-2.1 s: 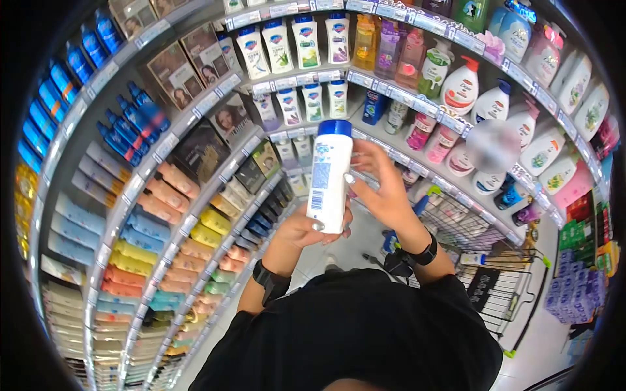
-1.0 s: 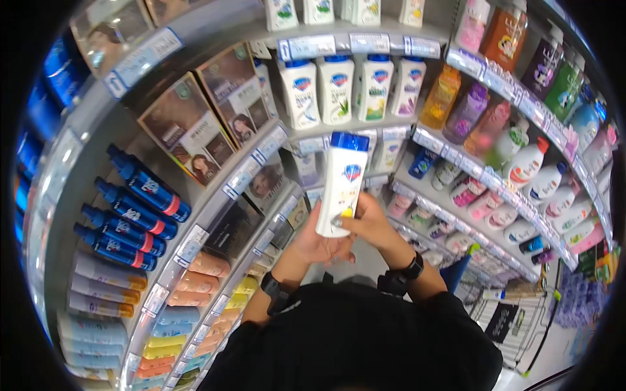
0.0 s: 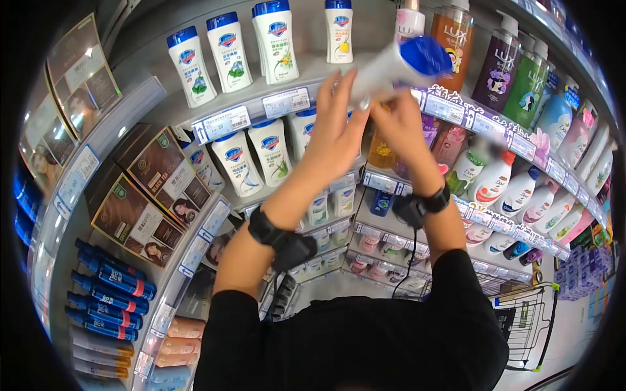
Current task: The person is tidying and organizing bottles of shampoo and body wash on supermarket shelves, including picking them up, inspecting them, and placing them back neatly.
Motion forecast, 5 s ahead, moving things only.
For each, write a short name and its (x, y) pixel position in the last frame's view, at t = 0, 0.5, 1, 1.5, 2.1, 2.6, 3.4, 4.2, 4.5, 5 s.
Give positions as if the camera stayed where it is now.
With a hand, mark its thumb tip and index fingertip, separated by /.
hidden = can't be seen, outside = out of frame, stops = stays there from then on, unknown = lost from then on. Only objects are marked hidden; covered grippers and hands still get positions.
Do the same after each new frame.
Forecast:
white blue-capped body wash bottle with lemon label: (399, 70) (360, 19) (346, 26) (347, 29) (343, 33) (344, 27) (341, 27) (338, 24) (341, 32) (341, 32)
white blue-capped body wash bottle with lemon label: (339, 31) (339, 31) (329, 19) (328, 21) hidden hidden hidden (325, 21) stops
left hand: (364, 108)/(349, 74) (356, 70)/(336, 34) (359, 69)/(334, 45) (360, 71)/(336, 39) (357, 70)/(335, 40) (357, 70)/(334, 38) (360, 70)/(334, 38) (364, 76)/(345, 38) (330, 96)/(331, 84) (285, 77)/(259, 51)
right hand: (364, 104)/(372, 83) (348, 46)/(354, 27) (336, 44)/(351, 32) (335, 29)/(347, 21) (331, 22)/(335, 12) (329, 29)/(341, 11) (326, 33)/(339, 28) (336, 33)/(347, 5) (301, 37)/(312, 12) (274, 57)/(303, 23)

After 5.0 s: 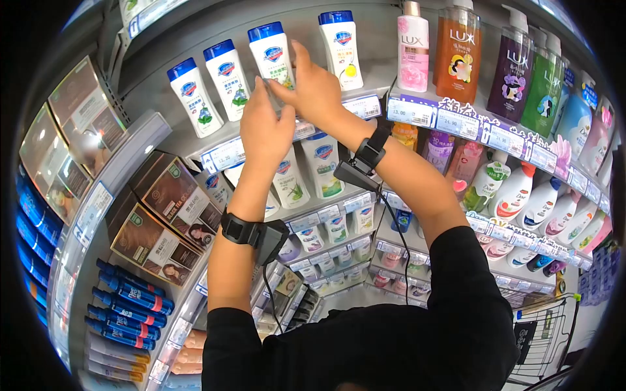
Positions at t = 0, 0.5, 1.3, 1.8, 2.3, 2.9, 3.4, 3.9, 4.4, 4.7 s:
white blue-capped body wash bottle with yellow flower label: (275, 63) (290, 58) (301, 55) (302, 53) (302, 53) (303, 55) stops
white blue-capped body wash bottle with yellow flower label: (260, 63) (260, 63) (270, 60) (271, 52) (272, 53) (277, 58) (278, 59) (275, 56) (274, 60) (273, 63)
left hand: (285, 105)/(257, 79) (295, 107)/(282, 77) (293, 90)/(282, 71) (291, 70)/(268, 60) (291, 79)/(281, 60) (287, 78)/(261, 61) (290, 79)/(295, 74) (295, 73)/(288, 73) (289, 82)/(282, 79) (285, 86)/(269, 83)
right hand: (273, 85)/(298, 45) (285, 85)/(306, 41) (296, 85)/(313, 60) (299, 88)/(315, 62) (301, 87)/(306, 73) (296, 82)/(287, 61) (297, 82)/(289, 65) (296, 78)/(290, 60) (298, 78)/(291, 60) (298, 78)/(290, 54)

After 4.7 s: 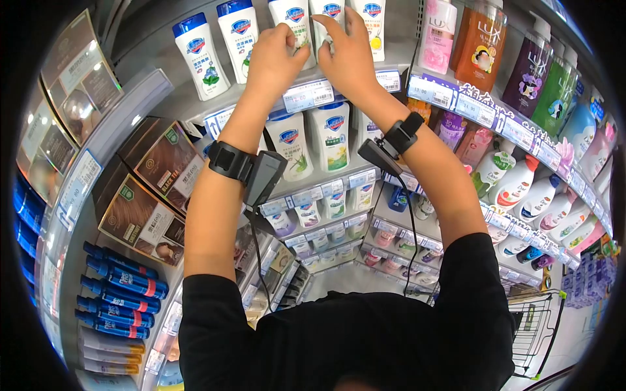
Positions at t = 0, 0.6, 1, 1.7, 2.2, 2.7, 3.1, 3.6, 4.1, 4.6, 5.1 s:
left hand: (307, 49)/(289, 44) (309, 48)/(292, 14) (313, 50)/(294, 10) (309, 53)/(291, 15) (309, 52)/(287, 15) (305, 51)/(284, 7) (312, 50)/(287, 9) (319, 49)/(294, 4) (320, 49)/(296, 6) (320, 46)/(299, 6) (320, 47)/(303, 5)
right hand: (322, 42)/(318, 16) outside outside outside outside outside outside outside outside (363, 14)/outside (372, 18)/outside

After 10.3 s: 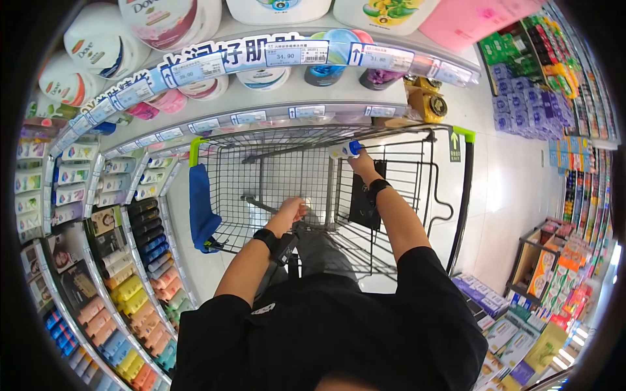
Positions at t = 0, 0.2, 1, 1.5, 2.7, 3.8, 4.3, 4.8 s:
white blue-capped body wash bottle with lemon label: (344, 151) (343, 149) (319, 188) (237, 284) (77, 295) (32, 231) hidden hidden
left hand: (302, 200)/(303, 203) (301, 206)/(302, 210) (311, 204)/(302, 182) (239, 301)/(245, 285) (73, 315)/(72, 297) unknown
right hand: (349, 158)/(357, 152) (347, 154)/(358, 141) (328, 187)/(332, 177) (221, 275)/(208, 263) (69, 300)/(69, 295) (36, 248)/(30, 240) unknown

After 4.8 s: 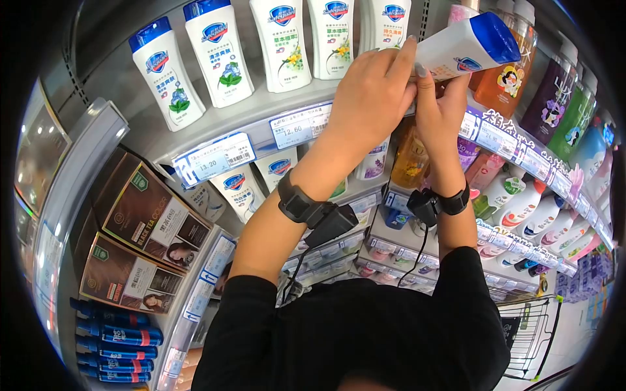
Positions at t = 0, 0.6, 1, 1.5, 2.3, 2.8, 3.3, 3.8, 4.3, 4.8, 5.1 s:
white blue-capped body wash bottle with lemon label: (388, 26) (389, 26) (388, 23) (380, 23) (374, 20) (372, 12) (370, 4) (367, 9) stops
white blue-capped body wash bottle with lemon label: (460, 51) (437, 28) (423, 25) (411, 24) (405, 23) (401, 13) (392, 19) stops
left hand: (410, 85)/(414, 41) (403, 85)/(395, 43) (411, 93)/(394, 47) (406, 96)/(391, 53) (404, 98)/(392, 56) (408, 95)/(405, 61) (409, 100)/(407, 57) (407, 101)/(402, 60) (407, 100)/(395, 61) (410, 100)/(395, 63) (409, 102)/(398, 70)
right hand: (417, 68)/(437, 56) (406, 47)/(429, 41) (395, 38)/(427, 41) (389, 35)/(422, 41) (381, 35)/(424, 29) (388, 32)/(429, 23) (378, 31)/(411, 24) (375, 34)/(411, 30) (376, 33)/(410, 31) (375, 35)/(410, 33) (377, 44)/(412, 38)

